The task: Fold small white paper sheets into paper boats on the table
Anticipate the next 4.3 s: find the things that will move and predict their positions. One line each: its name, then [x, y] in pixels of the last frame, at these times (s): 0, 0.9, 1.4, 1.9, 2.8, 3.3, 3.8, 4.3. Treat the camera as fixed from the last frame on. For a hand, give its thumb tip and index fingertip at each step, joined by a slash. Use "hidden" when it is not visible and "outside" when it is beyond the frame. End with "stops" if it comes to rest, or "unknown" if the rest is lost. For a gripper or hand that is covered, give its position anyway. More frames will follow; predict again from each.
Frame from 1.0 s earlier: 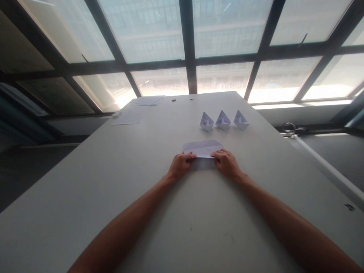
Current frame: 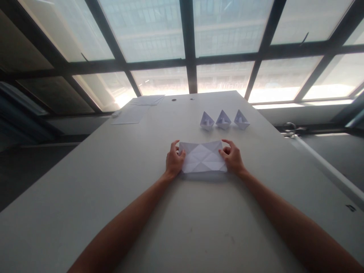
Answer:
white folded paper sheet: [203, 157] [204, 164] [206, 164] [202, 167] [205, 168] [206, 168] [206, 169] [203, 169]
left hand: [184, 151]/[180, 141] [202, 169]/[202, 154] [200, 166]/[200, 156] [196, 162]/[199, 153] unknown
right hand: [219, 150]/[221, 141] [209, 163]/[208, 152] [215, 156]/[214, 141] [206, 164]/[203, 166] [213, 159]/[211, 152] [215, 155]/[212, 150] [217, 157]/[216, 150] [206, 167]/[199, 161]

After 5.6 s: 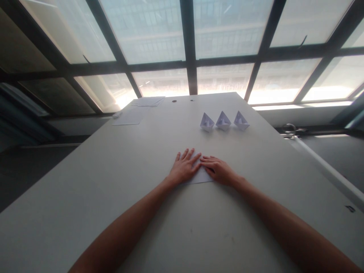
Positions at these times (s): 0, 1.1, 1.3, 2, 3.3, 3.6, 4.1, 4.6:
white folded paper sheet: [202, 171] [198, 164] [204, 166] [202, 170] [201, 169] [202, 170] [208, 168] [207, 166]
left hand: [200, 165]/[201, 154] [191, 158]/[187, 139] [201, 168]/[206, 157] [203, 168]/[202, 156] [203, 170]/[197, 153] [204, 172]/[205, 157] [206, 179]/[212, 165] [206, 177]/[209, 162]
right hand: [207, 169]/[196, 165] [208, 165]/[202, 163] [209, 164]/[202, 160] [207, 165]/[203, 163] [208, 165]/[204, 152] [208, 165]/[204, 154] [216, 159]/[208, 156] [210, 164]/[203, 159]

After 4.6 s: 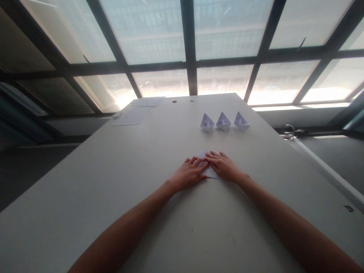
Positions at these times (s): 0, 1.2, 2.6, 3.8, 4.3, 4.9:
white folded paper sheet: [207, 166] [205, 165] [208, 163] [201, 163] [201, 159] [202, 158]
left hand: [207, 177]/[210, 162] [198, 166]/[205, 163] [203, 169]/[207, 158] [196, 168]/[197, 154] [194, 156]/[198, 147] [195, 161]/[195, 151]
right hand: [211, 164]/[203, 159] [212, 162]/[209, 163] [214, 159]/[215, 149] [206, 168]/[205, 155] [210, 165]/[208, 153] [210, 163]/[210, 152]

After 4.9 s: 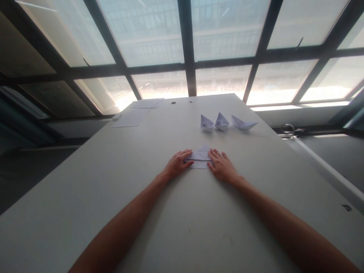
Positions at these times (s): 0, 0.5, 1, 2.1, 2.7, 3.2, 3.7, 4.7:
left hand: [193, 162]/[194, 152] [198, 170]/[200, 157] [200, 170]/[200, 157] [203, 171]/[203, 157] [200, 167]/[192, 155] [193, 160]/[193, 152] [194, 162]/[191, 154] [190, 153]/[192, 159]
right hand: [208, 163]/[208, 152] [206, 168]/[206, 154] [206, 167]/[205, 155] [212, 165]/[208, 154] [210, 161]/[214, 151] [210, 159]/[212, 151] [212, 161]/[210, 151] [218, 155]/[216, 155]

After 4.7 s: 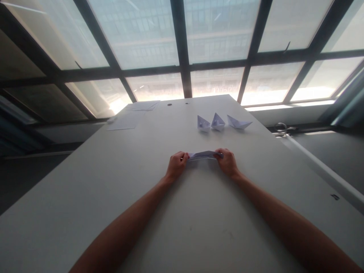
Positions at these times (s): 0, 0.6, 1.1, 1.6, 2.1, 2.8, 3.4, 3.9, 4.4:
white folded paper sheet: [203, 155] [203, 154] [205, 152] [204, 153] [203, 155] [201, 155] [199, 151] stops
left hand: [188, 153]/[190, 159] [191, 157]/[190, 158] [194, 158]/[195, 158] [188, 155]/[190, 152] [188, 157]/[191, 159] [190, 158]/[193, 156] [188, 155]/[189, 154] stops
right hand: [215, 154]/[213, 154] [214, 155]/[213, 155] [214, 155]/[213, 155] [213, 155]/[212, 155] [213, 155]/[212, 155] [209, 157]/[209, 158] [215, 152]/[212, 150] [216, 151]/[216, 152] [215, 150]/[216, 146]

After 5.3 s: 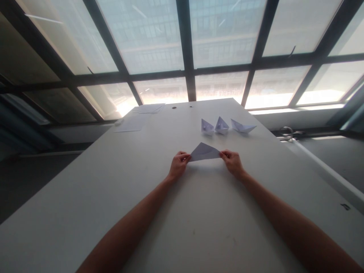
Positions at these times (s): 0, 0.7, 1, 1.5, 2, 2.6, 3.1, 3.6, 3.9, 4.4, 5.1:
white folded paper sheet: [204, 152] [207, 162] [208, 163] [205, 169] [206, 168] [203, 168] [203, 168] [203, 168] [203, 168] [204, 165] [204, 166]
left hand: [192, 156]/[193, 158] [196, 167]/[201, 157] [196, 172]/[209, 166] [204, 177]/[209, 163] [204, 176]/[208, 163] [204, 172]/[200, 158] [203, 173]/[201, 159] unknown
right hand: [219, 153]/[217, 156] [223, 157]/[221, 155] [223, 157]/[222, 159] [210, 166]/[206, 160] [217, 160]/[221, 152] [210, 166]/[211, 155] [209, 167]/[211, 155] unknown

